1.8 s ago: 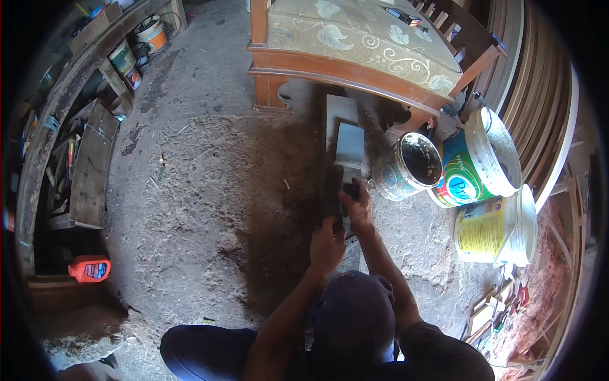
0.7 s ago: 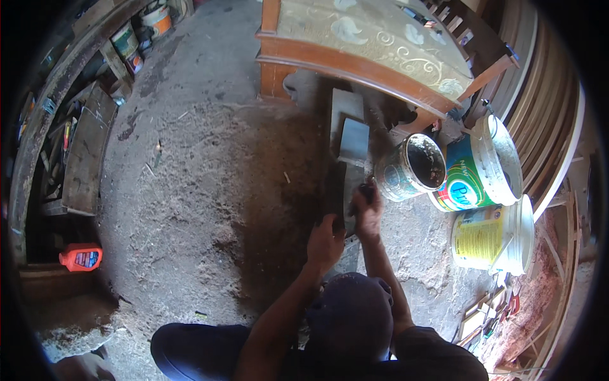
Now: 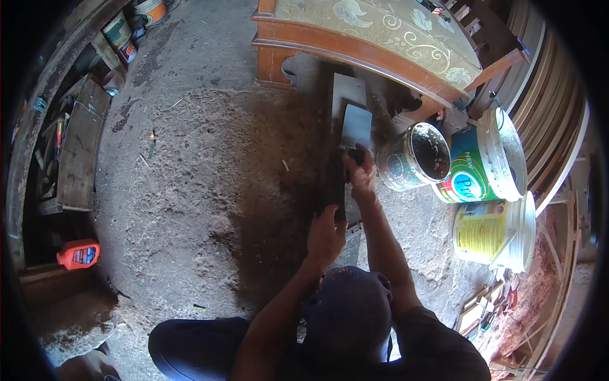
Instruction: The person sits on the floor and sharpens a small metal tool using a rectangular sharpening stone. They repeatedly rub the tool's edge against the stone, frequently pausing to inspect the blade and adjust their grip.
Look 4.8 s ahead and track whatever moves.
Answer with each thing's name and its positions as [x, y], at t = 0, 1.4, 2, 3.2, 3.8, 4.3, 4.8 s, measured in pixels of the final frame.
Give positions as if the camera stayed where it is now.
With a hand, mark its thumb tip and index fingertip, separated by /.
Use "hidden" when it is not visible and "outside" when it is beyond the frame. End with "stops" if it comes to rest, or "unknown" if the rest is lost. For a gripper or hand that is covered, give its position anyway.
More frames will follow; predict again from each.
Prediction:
black blade holder: [355, 155] [374, 128] hidden [418, 157] [424, 186] [429, 181] [437, 179]
narrow slotted metal blade: hidden hidden hidden [422, 159] [441, 184] [441, 187] [445, 179]
left hand: [345, 221]/[337, 207] [342, 219]/[332, 202] [341, 218]/[340, 197] [401, 187]/[430, 117] [405, 214]/[467, 116] [411, 234]/[459, 120] [413, 230]/[444, 122]
right hand: [345, 156]/[356, 145] [374, 122]/[380, 113] [414, 144]/[411, 138] [401, 182]/[411, 175] [443, 161]/[456, 142] [468, 177]/[474, 143] [426, 227]/[470, 137]

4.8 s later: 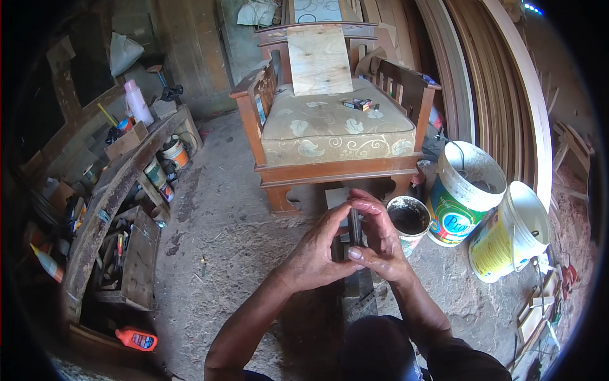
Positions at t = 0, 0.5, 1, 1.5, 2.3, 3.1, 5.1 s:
black blade holder: [352, 231] [356, 233] [358, 239] [353, 223] [365, 204] [357, 277] hidden
left hand: [360, 264]/[351, 203] [362, 264]/[357, 204] [364, 267]/[360, 205] [365, 236]/[360, 208] [377, 221]/[361, 188] [363, 295]/[346, 283] unknown
right hand: [349, 255]/[354, 204] [354, 246]/[358, 203] [357, 236]/[362, 205] [366, 254]/[363, 228] [366, 239]/[383, 212] [353, 275]/[358, 269] [347, 276]/[355, 272]

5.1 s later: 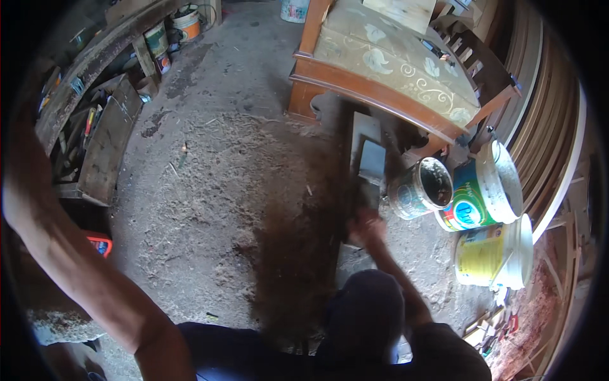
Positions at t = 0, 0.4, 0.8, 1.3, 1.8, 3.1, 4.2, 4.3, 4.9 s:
right hand: [346, 215]/[354, 213] [333, 216]/[341, 211] [335, 217]/[342, 212] [333, 224]/[340, 216] [344, 219]/[350, 214] [345, 220]/[351, 215] [328, 225]/[334, 219] [334, 218]/[341, 213] [338, 212]/[345, 207]

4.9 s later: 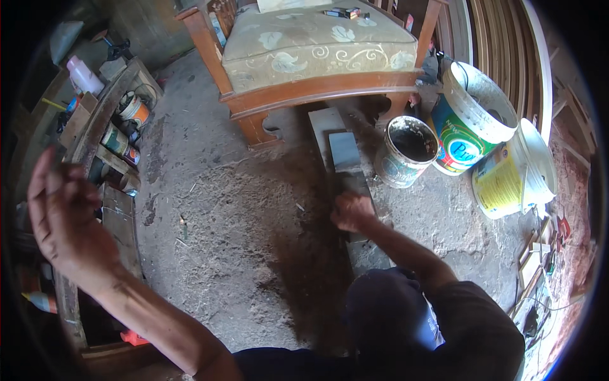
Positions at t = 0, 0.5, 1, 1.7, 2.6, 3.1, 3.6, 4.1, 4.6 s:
black blade holder: hidden hidden hidden hidden hidden [408, 133] [345, 168] [346, 193] [351, 194]
narrow slotted metal blade: hidden hidden hidden hidden hidden hidden [351, 163] [355, 184] [358, 192]
left hand: [56, 184]/[55, 153] [57, 181]/[57, 147] [60, 172]/[63, 140] [105, 145]/[102, 109] [149, 145]/[143, 113] [264, 171]/[265, 144] [362, 200]/[315, 140] [353, 213]/[337, 149] [370, 226]/[340, 151]
right hand: [338, 215]/[344, 207] [350, 211]/[357, 204] [347, 211]/[354, 205] [315, 220]/[322, 213] [401, 135]/[403, 134] [411, 129]/[411, 125] [351, 181]/[361, 170] [346, 185]/[356, 169] [366, 184]/[358, 152]

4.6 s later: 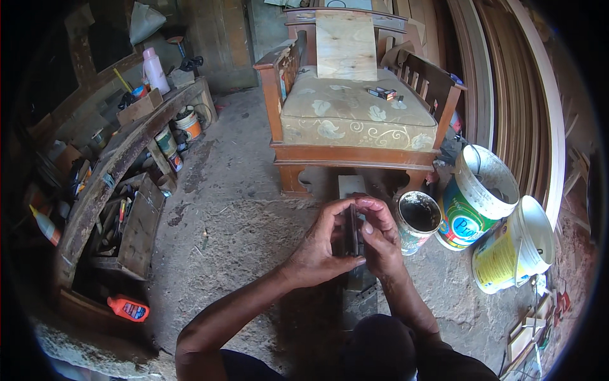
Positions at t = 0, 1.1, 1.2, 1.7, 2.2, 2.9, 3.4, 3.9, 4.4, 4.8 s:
black blade holder: [351, 231] [352, 234] [353, 235] [354, 233] [359, 233] [348, 219] [350, 219] [351, 230] [346, 229] [337, 227]
left hand: [360, 259]/[350, 200] [360, 261]/[353, 205] [360, 262]/[353, 205] [363, 261]/[356, 206] [366, 257]/[359, 202] [366, 237]/[351, 197] [363, 229]/[356, 205] [360, 248]/[350, 200] [348, 253]/[338, 204] [338, 251]/[332, 210]
right hand: [362, 226]/[361, 203] [353, 232]/[362, 204] [353, 232]/[362, 204] [362, 218]/[363, 202] [373, 214]/[370, 200] [365, 230]/[359, 202] [366, 227]/[363, 204] [364, 227]/[361, 216] [361, 225]/[354, 232] [348, 238]/[346, 249]

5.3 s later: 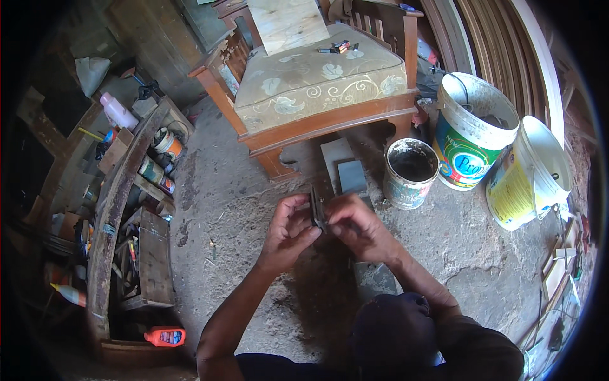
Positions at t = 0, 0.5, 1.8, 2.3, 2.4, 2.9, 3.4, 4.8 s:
black blade holder: [315, 209] [325, 213] [313, 214] [314, 213] [311, 214] [311, 217] [313, 222] [321, 221]
narrow slotted metal blade: [319, 209] [328, 212] [413, 241] [411, 244] [411, 245] [408, 250] [408, 250] hidden
narrow slotted metal blade: [376, 262] [376, 262] [376, 262] [376, 262] [376, 264] [409, 178] hidden [321, 218]
left hand: [319, 233]/[307, 198] [326, 239]/[318, 208] [318, 231]/[302, 210] [319, 230]/[303, 210] [315, 231]/[301, 211] [317, 230]/[302, 213] [322, 238]/[307, 215] [336, 241]/[318, 202]
right hand: [333, 224]/[335, 218] [334, 210]/[337, 209] [415, 247]/[420, 249] [395, 267]/[381, 256] [398, 269]/[382, 259] [416, 195]/[413, 186] [410, 169]/[412, 168] [329, 219]/[334, 214]

